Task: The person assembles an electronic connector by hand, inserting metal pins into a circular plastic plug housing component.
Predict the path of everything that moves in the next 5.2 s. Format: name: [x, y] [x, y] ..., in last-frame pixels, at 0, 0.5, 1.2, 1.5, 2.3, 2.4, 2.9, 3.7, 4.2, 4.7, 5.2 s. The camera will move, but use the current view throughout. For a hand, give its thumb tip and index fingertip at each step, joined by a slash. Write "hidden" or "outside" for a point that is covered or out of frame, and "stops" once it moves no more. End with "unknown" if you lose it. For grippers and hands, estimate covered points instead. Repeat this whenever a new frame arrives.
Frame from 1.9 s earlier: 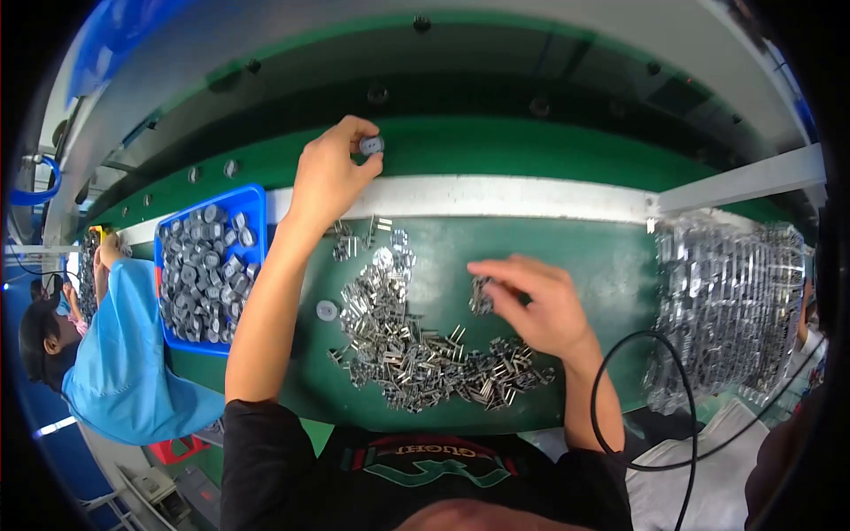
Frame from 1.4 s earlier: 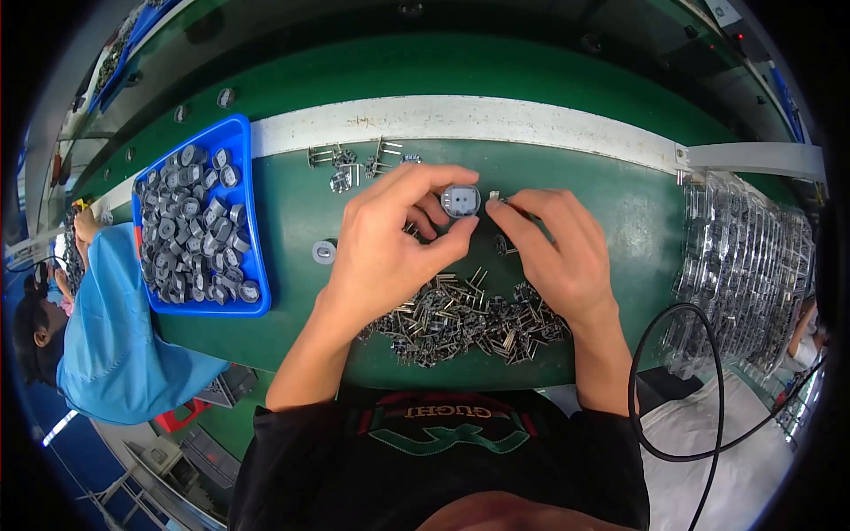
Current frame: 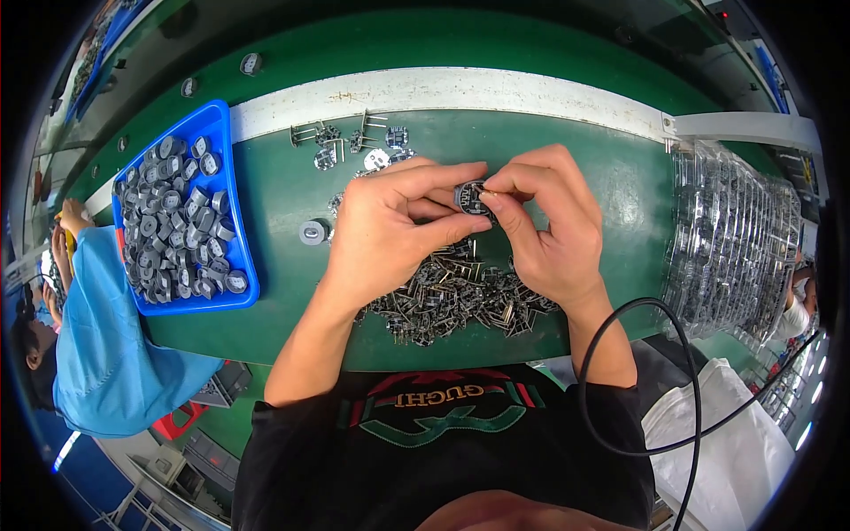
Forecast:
gray round plug housing: [467, 198] [425, 95] outside stops
gray round plug housing: [251, 62] [251, 62] [309, 48] [363, 54] [507, 207] [511, 204] [373, 5] outside stops
gray round plug housing: [189, 86] [189, 86] [189, 86] [189, 86] [189, 86] [189, 86] [254, 71] [417, 68] [494, 209] [483, 199] [353, 2]
metal pin insert: [474, 198] [428, 95] outside stops
metal pin insert: hidden [521, 218] hidden hidden [527, 211] [528, 207] [376, 6] outside stops
metal pin insert: hidden [464, 245] [464, 245] [464, 245] [464, 246] [464, 246] [464, 247] [491, 237] [502, 208] [479, 196] outside
left hand: [469, 228]/[478, 168] [404, 99]/[410, 74] [318, 23]/[302, 12] [362, 75]/[356, 49] [484, 229]/[488, 172] [487, 225]/[489, 167] [363, 8]/outside [409, 86]/[398, 59] [473, 222]/[468, 169] [473, 211]/[467, 172] [338, 1]/outside
right hand: [489, 193]/[495, 181] [530, 212]/[501, 202] [506, 217]/[497, 212] [499, 205]/[501, 188] [505, 195]/[514, 186] [501, 194]/[510, 184] [477, 240]/[473, 226] [482, 222]/[477, 205] [504, 198]/[510, 185] [490, 199]/[492, 178] [482, 262]/[487, 250]

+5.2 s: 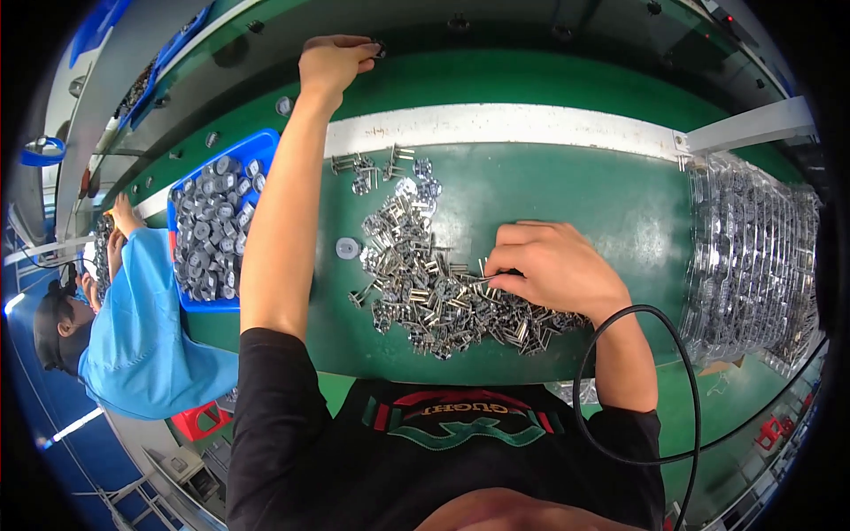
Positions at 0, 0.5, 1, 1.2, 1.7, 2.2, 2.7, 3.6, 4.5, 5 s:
gray round plug housing: [377, 50] [584, 49] stops
gray round plug housing: [284, 105] [356, 130] [443, 168] [476, 204] [489, 222] [364, 62] [467, 35] stops
gray round plug housing: [212, 138] [212, 138] [212, 138] [212, 138] [212, 138] [212, 138] [284, 147] [467, 193] [475, 209] [363, 52]
metal pin insert: [380, 50] [401, 41] [401, 41] [401, 41] [401, 41] [401, 41] [401, 41] [401, 41] hidden hidden
metal pin insert: hidden [504, 244] [509, 221] [509, 223] [501, 225] [367, 62] [467, 35] stops
metal pin insert: hidden hidden [489, 245] [489, 245] [490, 248] [491, 250] [493, 244] [505, 217] [481, 211] [365, 52]
left hand: [371, 44]/[373, 41] [318, 98]/[304, 84] [441, 194]/[443, 146] [475, 231]/[477, 179] [493, 245]/[493, 198] [359, 63]/[356, 57] [317, 42]/[305, 48] [465, 217]/[467, 164] [464, 218]/[471, 183] [363, 48]/[360, 47]
right hand: [499, 281]/[504, 271] [525, 250]/[520, 242] [507, 226]/[504, 209] [508, 221]/[513, 203] [499, 223]/[506, 209] [514, 257]/[498, 243] [498, 258]/[504, 236] [505, 213]/[506, 191] [515, 226]/[490, 198] [518, 275]/[508, 271]

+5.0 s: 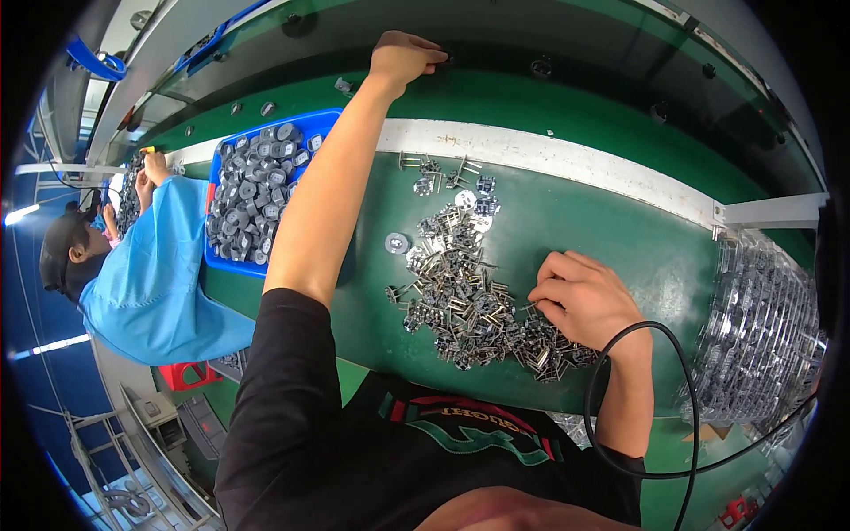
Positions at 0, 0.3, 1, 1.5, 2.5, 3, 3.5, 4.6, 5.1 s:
gray round plug housing: [344, 86] [379, 104] [534, 206] [540, 246] [541, 258] [508, 71] [605, 71] stops
gray round plug housing: [268, 109] [268, 109] [268, 109] [268, 109] [268, 109] [268, 109] hidden [525, 223] [530, 245]
metal pin insert: hidden [519, 311] [549, 252] [546, 260] [540, 262] [513, 73] [605, 71] stops
metal pin insert: hidden hidden hidden hidden hidden hidden [584, 311] [550, 257] [535, 250]
left hand: [446, 55]/[443, 52] [405, 45]/[386, 47] [508, 214]/[517, 179] [531, 274]/[534, 230] [533, 284]/[540, 243] [471, 57]/[472, 45] [440, 40]/[434, 38] [518, 255]/[529, 209] [522, 270]/[538, 228]
right hand: [549, 304]/[542, 298] [540, 304]/[529, 298] [553, 256]/[557, 242] [553, 258]/[565, 245] [556, 262]/[563, 252] [583, 306]/[569, 296] [593, 311]/[592, 299] [552, 263]/[555, 242] [540, 255]/[544, 243]

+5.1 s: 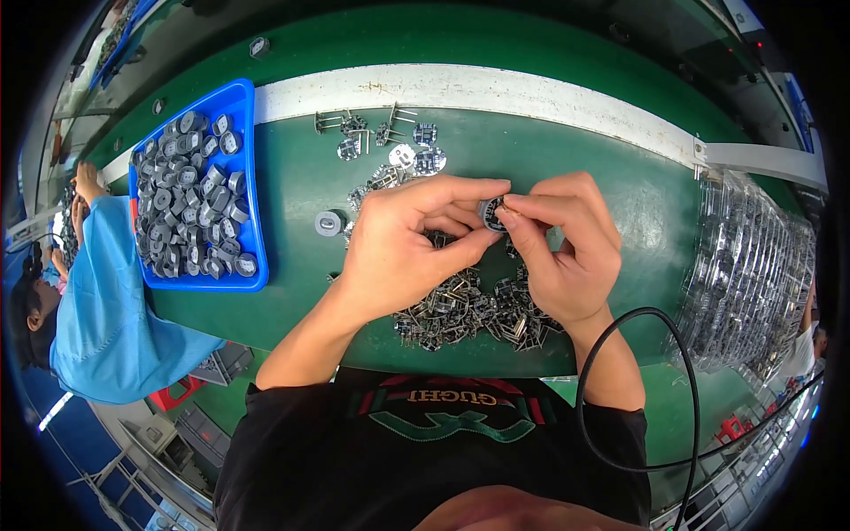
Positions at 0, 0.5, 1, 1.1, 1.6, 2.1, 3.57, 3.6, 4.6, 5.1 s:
gray round plug housing: [493, 214] [444, 36] outside outside outside outside outside outside outside hidden
gray round plug housing: [259, 46] [259, 46] [299, 38] [307, 37] [344, 33] [473, 170] [436, 83] [429, 55] outside outside
gray round plug housing: [158, 106] [158, 106] [158, 106] [158, 106] [158, 106] [158, 106] [158, 106] [165, 102] [287, 46] [504, 212]
metal pin insert: [498, 212] [450, 36] outside outside outside hidden hidden hidden hidden hidden
metal pin insert: hidden [518, 246] [505, 238] [512, 234] [546, 212] [539, 212] [433, 79] [426, 53] outside outside
metal pin insert: hidden hidden hidden hidden hidden hidden hidden hidden [562, 233] [520, 215]
left hand: [483, 236]/[497, 182] [408, 40]/[417, 27] outside outside [362, 50]/[357, 29] [434, 164]/[465, 133] [423, 90]/[435, 63] [409, 56]/[420, 31] [294, 57]/[287, 30] [475, 228]/[480, 168]
right hand: [504, 216]/[508, 202] [553, 245]/[526, 232] [523, 267]/[502, 257] [521, 261]/[503, 250] [550, 226]/[540, 208] [551, 219]/[564, 196] [568, 219]/[554, 195] [571, 231]/[557, 209] [564, 220]/[554, 209] [526, 210]/[535, 195]

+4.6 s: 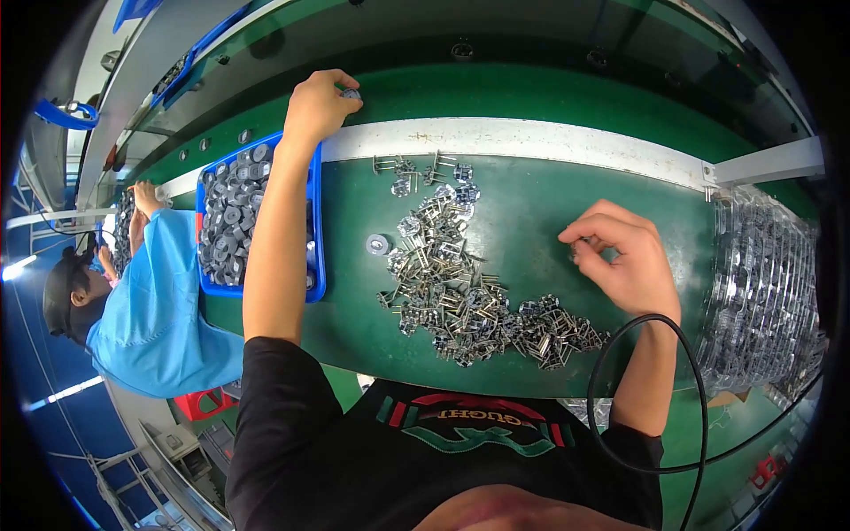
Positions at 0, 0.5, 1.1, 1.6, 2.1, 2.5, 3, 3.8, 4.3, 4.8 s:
gray round plug housing: [351, 97] [511, 223] [517, 225] [450, 58] [459, 64] [459, 64] [459, 64] hidden hidden hidden
gray round plug housing: [377, 244] [377, 244] [377, 244] [377, 244] [377, 244] [373, 238] [454, 212] [457, 181] [449, 62] [464, 50]
metal pin insert: [575, 255] [533, 235] [520, 231] [452, 59] [459, 64] [459, 64] [459, 64] hidden hidden hidden
metal pin insert: hidden hidden hidden [603, 338] [620, 293] [559, 240] [485, 223] [460, 181] [451, 63] [464, 50]
metal pin insert: hidden hidden hidden hidden hidden hidden hidden hidden [596, 326] [595, 308]
left hand: [356, 106]/[349, 82] [504, 252]/[508, 204] [509, 246]/[515, 216] [426, 47]/[429, 41] [398, 103]/[391, 99] [382, 251]/[382, 218] [437, 218]/[464, 177] [438, 172]/[442, 145] [427, 49]/[429, 46] [410, 79]/[396, 64]
right hand: [582, 249]/[572, 238] [544, 236]/[549, 222] [543, 245]/[544, 227] [613, 355]/[617, 319] [624, 299]/[627, 284] [572, 244]/[568, 228] [508, 229]/[509, 208] [586, 237]/[576, 202] [607, 333]/[609, 308] [602, 323]/[600, 306]

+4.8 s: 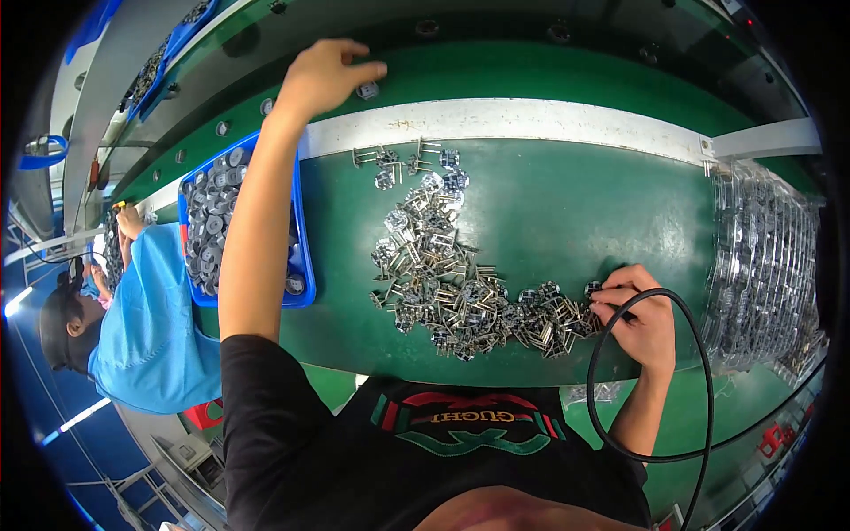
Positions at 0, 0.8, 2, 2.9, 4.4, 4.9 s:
gray round plug housing: [367, 89] [468, 213] [444, 130] [433, 26] hidden hidden
gray round plug housing: [268, 106] [268, 106] [268, 106] [369, 79] [468, 202] [491, 223]
metal pin insert: [594, 291] [514, 222] [445, 131] [433, 25] hidden hidden
metal pin insert: hidden hidden hidden [485, 267] [529, 216] [511, 232]
left hand: [379, 68]/[363, 53] [467, 238]/[469, 188] [431, 133]/[437, 112] [382, 59]/[366, 43] [471, 227]/[472, 180] [494, 249]/[494, 205]
right hand: [603, 306]/[599, 290] [523, 222]/[519, 198] [506, 275]/[480, 268] [509, 290]/[522, 284] [534, 228]/[519, 194] [522, 234]/[523, 218]

